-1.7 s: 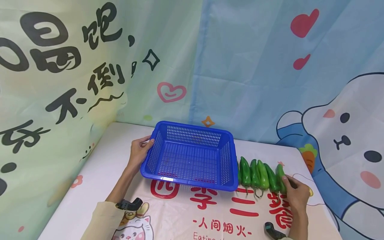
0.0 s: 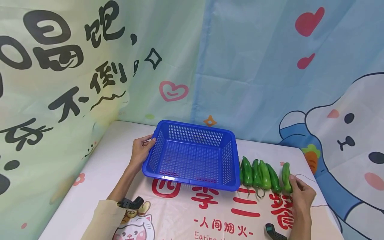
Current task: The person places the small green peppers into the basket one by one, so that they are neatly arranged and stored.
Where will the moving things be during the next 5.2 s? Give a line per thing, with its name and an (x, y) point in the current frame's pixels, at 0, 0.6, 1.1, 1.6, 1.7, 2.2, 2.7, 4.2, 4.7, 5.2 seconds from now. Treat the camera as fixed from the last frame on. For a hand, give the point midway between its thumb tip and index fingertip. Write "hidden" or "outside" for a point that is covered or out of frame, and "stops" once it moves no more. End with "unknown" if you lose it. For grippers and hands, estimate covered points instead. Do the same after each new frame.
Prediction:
light green pepper: (286, 177) (284, 175) (283, 174) (281, 172) (281, 173) (279, 172) (278, 172) (259, 164) (257, 162) (254, 159)
right hand: (295, 173) (293, 171) (292, 170) (290, 169) (289, 169) (288, 168) (286, 168) (268, 161) (266, 159) (263, 156)

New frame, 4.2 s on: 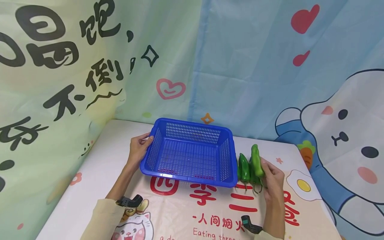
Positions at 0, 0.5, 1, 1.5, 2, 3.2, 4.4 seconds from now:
light green pepper: (256, 161) (254, 158) (251, 155) (247, 153) (244, 152) (231, 147) (212, 147)
right hand: (265, 158) (263, 156) (260, 152) (255, 149) (253, 148) (241, 144) (221, 144)

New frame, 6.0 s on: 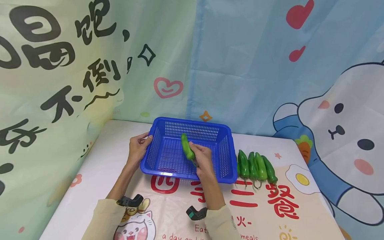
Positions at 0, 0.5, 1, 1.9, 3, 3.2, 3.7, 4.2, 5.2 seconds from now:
light green pepper: (187, 147) (180, 148) (172, 148) (161, 150) (160, 155) stops
right hand: (194, 143) (187, 144) (179, 144) (169, 146) (166, 151) (167, 151) (168, 150) (176, 150) (193, 147)

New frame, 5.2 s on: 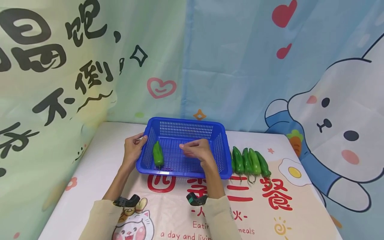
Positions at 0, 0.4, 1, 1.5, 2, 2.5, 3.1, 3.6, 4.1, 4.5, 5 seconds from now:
right hand: (188, 146) (196, 144) (208, 142) (223, 143) (236, 146) (248, 155) (264, 163) (279, 162) (278, 161) (272, 162) (267, 162)

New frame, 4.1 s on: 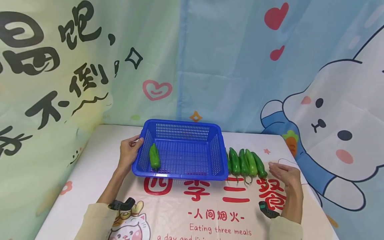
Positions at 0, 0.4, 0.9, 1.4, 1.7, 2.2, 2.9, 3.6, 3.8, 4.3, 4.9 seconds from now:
dark green pepper: (259, 165) (259, 165) (259, 165) (258, 164) (258, 164) (259, 162) (257, 158) (253, 154) (251, 153) (247, 153) (247, 153)
right hand: (275, 162) (268, 162) (263, 162) (263, 163) (263, 162) (266, 162) (266, 159) (262, 154) (261, 154) (257, 153) (256, 153)

